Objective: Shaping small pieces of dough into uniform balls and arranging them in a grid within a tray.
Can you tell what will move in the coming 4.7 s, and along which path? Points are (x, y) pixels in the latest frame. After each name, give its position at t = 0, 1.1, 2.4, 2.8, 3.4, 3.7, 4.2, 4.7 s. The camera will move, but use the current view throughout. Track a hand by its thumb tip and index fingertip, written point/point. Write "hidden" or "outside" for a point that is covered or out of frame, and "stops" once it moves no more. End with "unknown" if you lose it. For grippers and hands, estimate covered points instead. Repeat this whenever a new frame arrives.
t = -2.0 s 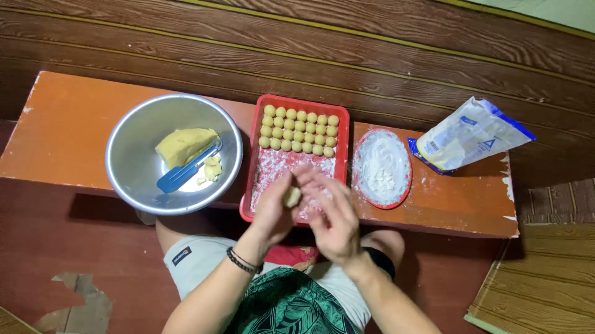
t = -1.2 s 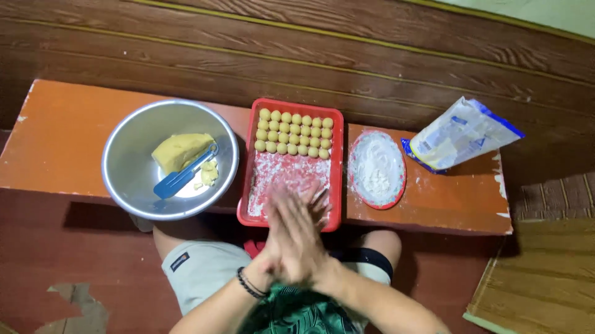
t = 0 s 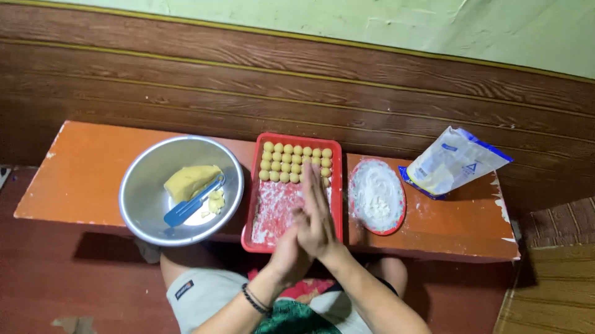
left hand: (293, 201)/(311, 193) (293, 209)/(312, 205) (280, 197)/(308, 188) (287, 201)/(312, 198) (315, 218)/(335, 221) (313, 219)/(333, 223) (302, 214)/(316, 207) (281, 201)/(310, 191)
right hand: (287, 215)/(298, 170) (291, 216)/(294, 183) (269, 240)/(275, 203) (288, 222)/(287, 192) (295, 219)/(305, 184) (300, 220)/(298, 196) (290, 228)/(297, 186) (301, 219)/(303, 177)

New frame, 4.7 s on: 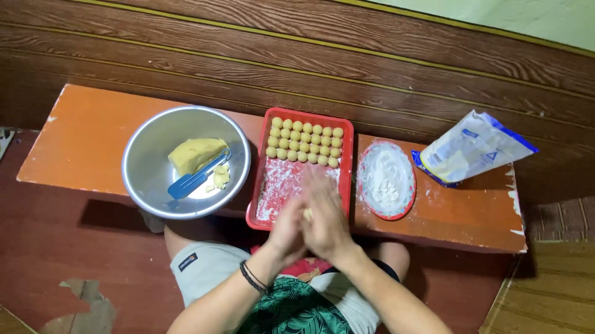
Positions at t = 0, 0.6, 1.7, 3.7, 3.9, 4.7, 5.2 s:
small piece of pale yellow dough: (308, 215) hidden (314, 218) hidden hidden hidden (326, 205)
left hand: (290, 184)/(320, 175) (320, 215)/(334, 205) (303, 193)/(327, 182) (323, 198)/(317, 189) (317, 199)/(339, 202) (312, 182)/(333, 186) (318, 190)/(332, 193)
right hand: (311, 205)/(315, 161) (309, 219)/(313, 177) (301, 222)/(304, 183) (297, 224)/(299, 185) (315, 212)/(325, 172) (286, 234)/(297, 183) (314, 208)/(319, 178)

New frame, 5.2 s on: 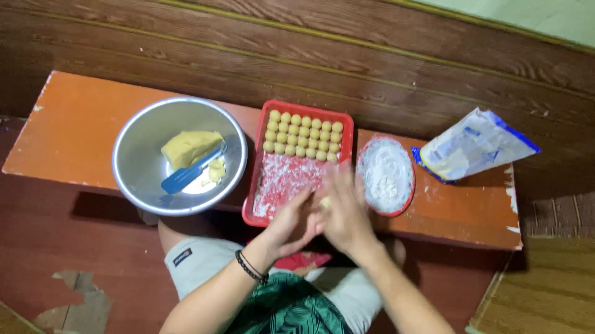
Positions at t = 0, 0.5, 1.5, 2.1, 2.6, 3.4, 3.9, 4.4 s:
small piece of pale yellow dough: (325, 202) (326, 201) (322, 205) (313, 206) (317, 207) (313, 207) (316, 206) (316, 203)
left hand: (317, 187)/(331, 189) (323, 196)/(329, 188) (320, 206)/(327, 192) (318, 212)/(317, 196) (317, 211)/(320, 200) (313, 210)/(314, 199) (310, 209)/(311, 196) (306, 207)/(306, 191)
right hand: (314, 205)/(319, 174) (322, 214)/(326, 189) (326, 213)/(325, 192) (316, 217)/(319, 198) (322, 212)/(321, 200) (316, 215)/(316, 200) (322, 213)/(326, 193) (328, 207)/(331, 190)

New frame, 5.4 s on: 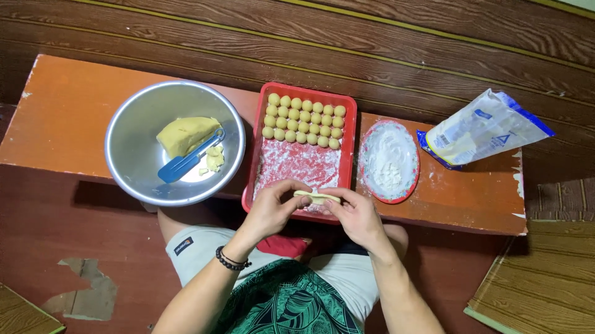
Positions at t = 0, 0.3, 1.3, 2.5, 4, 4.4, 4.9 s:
small piece of pale yellow dough: (317, 197) (316, 198) (317, 184) (317, 200) (316, 198) (318, 179) (320, 190)
left hand: (310, 200)/(312, 190) (302, 197)/(307, 187) (296, 187)/(295, 175) (320, 206)/(321, 191) (300, 199)/(300, 184) (308, 193)/(310, 179) (310, 199)/(307, 179)
right hand: (326, 204)/(320, 189) (332, 202)/(326, 188) (340, 191)/(345, 181) (327, 201)/(326, 190) (336, 200)/(336, 187) (329, 195)/(333, 183) (324, 198)/(329, 183)

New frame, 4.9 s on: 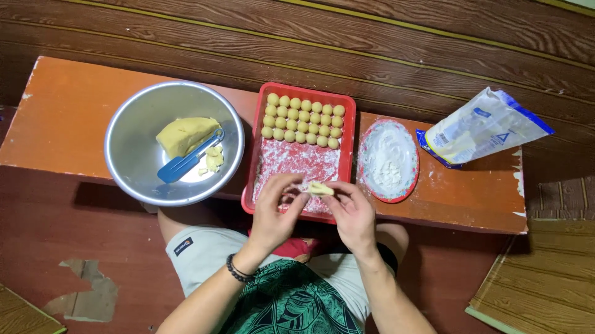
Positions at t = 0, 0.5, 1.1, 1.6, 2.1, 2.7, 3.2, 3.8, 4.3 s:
left hand: (309, 198)/(307, 178) (317, 199)/(318, 189) (305, 197)/(310, 182) (316, 196)/(316, 183) (318, 204)/(317, 184) (319, 202)/(317, 189) (318, 204)/(317, 192) (308, 198)/(311, 183) (310, 191)/(311, 173)
right hand: (324, 196)/(329, 181) (323, 201)/(322, 188) (338, 197)/(336, 186) (324, 194)/(330, 183) (323, 200)/(324, 186) (317, 210)/(319, 188) (322, 208)/(323, 191) (332, 198)/(332, 184) (335, 188)/(341, 179)

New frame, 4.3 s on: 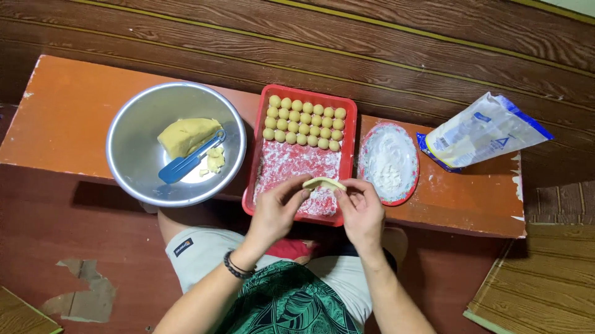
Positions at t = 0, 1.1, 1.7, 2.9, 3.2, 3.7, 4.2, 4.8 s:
small piece of pale yellow dough: (324, 182) (317, 199) (319, 198) (323, 190) (326, 184) (319, 193) (315, 196) (319, 189)
left hand: (311, 194)/(312, 175) (317, 201)/(318, 191) (321, 205)/(319, 193) (308, 192)/(310, 179) (317, 199)/(322, 184) (322, 200)/(322, 183) (314, 200)/(312, 188) (308, 194)/(308, 179)
right hand: (336, 191)/(342, 181) (318, 208)/(317, 191) (325, 205)/(324, 188) (341, 192)/(344, 181) (326, 197)/(334, 186) (326, 200)/(329, 183) (322, 200)/(324, 185) (336, 191)/(339, 179)

